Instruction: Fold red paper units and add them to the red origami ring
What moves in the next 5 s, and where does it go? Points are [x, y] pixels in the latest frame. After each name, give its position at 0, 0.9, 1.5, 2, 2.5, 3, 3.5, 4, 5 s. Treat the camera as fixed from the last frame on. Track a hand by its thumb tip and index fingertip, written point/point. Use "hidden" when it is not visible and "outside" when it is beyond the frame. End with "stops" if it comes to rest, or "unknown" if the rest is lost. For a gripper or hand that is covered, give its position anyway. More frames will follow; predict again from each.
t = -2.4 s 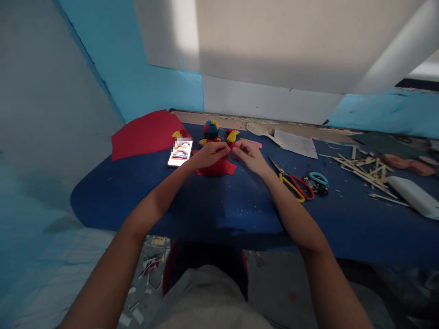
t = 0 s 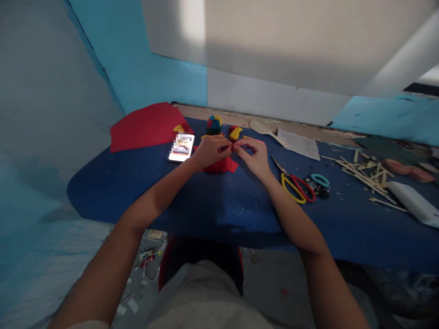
left hand: [230, 148]/[230, 153] [228, 136]/[229, 143] [232, 147]/[231, 151] [232, 146]/[234, 148] [233, 150]/[232, 150] [229, 146]/[229, 149] [228, 147]/[224, 154] unknown

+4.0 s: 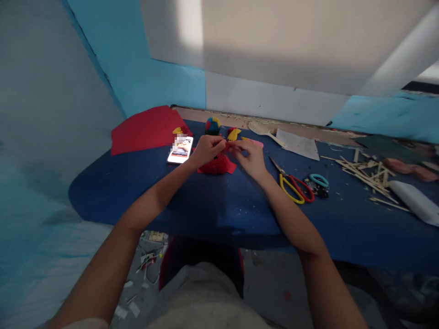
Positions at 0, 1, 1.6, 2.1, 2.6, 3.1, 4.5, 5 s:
small red paper unit: [229, 145] [233, 143] [233, 146] [233, 149] [240, 158] hidden [240, 159] [240, 159]
small red paper unit: [231, 167] [231, 167] [231, 167] [231, 167] [231, 167] [241, 156] [231, 140] [226, 141]
right hand: [231, 149]/[224, 146] [234, 146]/[233, 144] [234, 148]/[233, 149] [235, 149]/[234, 152] [236, 164]/[238, 160] [241, 161]/[242, 155] [232, 149]/[236, 147] [233, 142]/[237, 144]

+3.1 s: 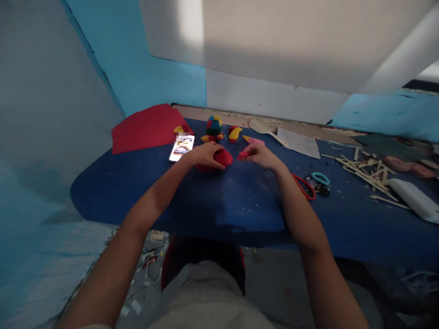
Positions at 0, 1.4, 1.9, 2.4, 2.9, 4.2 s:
small red paper unit: [244, 154] [235, 139] [230, 140] [232, 150] [230, 143] [237, 140]
left hand: [224, 170]/[223, 153] [233, 139]/[229, 142] [233, 138]/[223, 134] [233, 156]/[231, 153] [233, 142]/[231, 142] [232, 141]/[235, 140]
right hand: [243, 160]/[244, 154] [235, 148]/[238, 145] [236, 141]/[240, 143] [233, 149]/[238, 139] [232, 153]/[230, 150] [235, 141]/[234, 140]

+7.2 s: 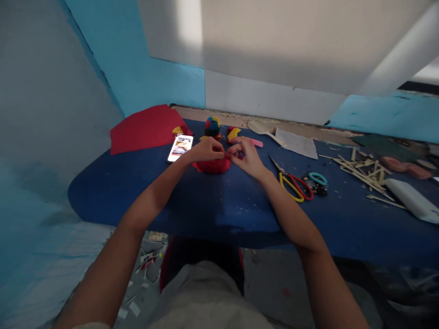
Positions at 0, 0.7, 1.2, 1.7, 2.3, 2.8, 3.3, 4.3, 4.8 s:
small red paper unit: [227, 154] [228, 144] [232, 141] [233, 141] [232, 139] [233, 146] [233, 144] [232, 149] [228, 148]
left hand: [226, 155]/[222, 159] [226, 140]/[227, 145] [230, 141]/[233, 145] [231, 143]/[229, 150] [230, 140]/[230, 146] [234, 142]/[232, 151] [231, 144]/[230, 149] [232, 149]/[230, 152] [226, 149]/[224, 156]
right hand: [228, 155]/[228, 143] [229, 151]/[225, 147] [234, 140]/[233, 143] [236, 137]/[234, 144] [235, 137]/[237, 137] [233, 148]/[232, 148] [234, 141]/[233, 143] [234, 144]/[231, 148] [231, 149]/[228, 151]

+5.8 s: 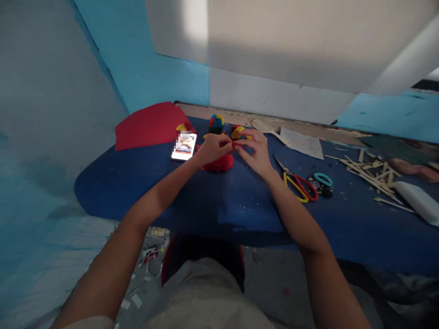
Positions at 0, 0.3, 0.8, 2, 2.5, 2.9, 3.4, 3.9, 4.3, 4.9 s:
red origami ring: [218, 161] [218, 161] [218, 161] [218, 161] [218, 161] [218, 161] [218, 161] [218, 161] [224, 154] [232, 144]
small red paper unit: [234, 143] [234, 148] [239, 141] [234, 143] [234, 145] [235, 142] [237, 143] [244, 147] [248, 139] [257, 132]
left hand: [230, 143]/[231, 151] [234, 148]/[232, 151] [236, 143]/[236, 145] [231, 145]/[230, 150] [231, 140]/[233, 148] [234, 140]/[234, 144] [235, 147]/[236, 148] [220, 149]/[209, 151] [223, 151]/[224, 135] [228, 149]/[223, 135]
right hand: [235, 146]/[232, 146] [234, 147]/[236, 147] [243, 136]/[241, 139] [236, 144]/[233, 146] [234, 146]/[231, 144] [235, 144]/[233, 141] [236, 144]/[235, 146] [242, 148]/[240, 147] [246, 138]/[247, 138] [257, 130]/[254, 129]

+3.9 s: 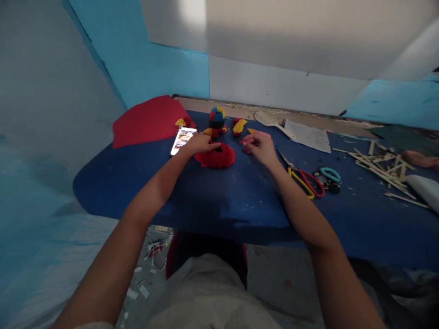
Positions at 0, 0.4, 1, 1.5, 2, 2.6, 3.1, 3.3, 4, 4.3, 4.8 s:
red origami ring: [219, 156] [225, 149] [233, 139] [229, 147] [233, 152] [232, 150] [233, 156] [238, 144] [242, 122] [242, 123] [231, 153]
small red paper unit: [246, 141] [250, 133] [260, 124] [248, 132] [250, 127] [249, 133] [254, 126] [260, 123] [255, 130] [253, 133] [250, 137]
left hand: [221, 144]/[210, 146] [224, 146]/[225, 129] [229, 144]/[224, 128] [233, 144]/[235, 134] [236, 147]/[238, 142] [234, 135]/[233, 145] [237, 154]/[239, 148] [235, 141]/[235, 136] [226, 119]/[221, 116] [223, 118]/[220, 117] [238, 137]/[234, 139]
right hand: [243, 143]/[242, 141] [248, 132]/[249, 131] [260, 123]/[257, 121] [247, 131]/[248, 131] [249, 129]/[250, 126] [247, 133]/[247, 129] [254, 124]/[257, 124] [259, 123]/[263, 123] [263, 118]/[267, 120] [267, 106]/[267, 109] [251, 132]/[253, 136]

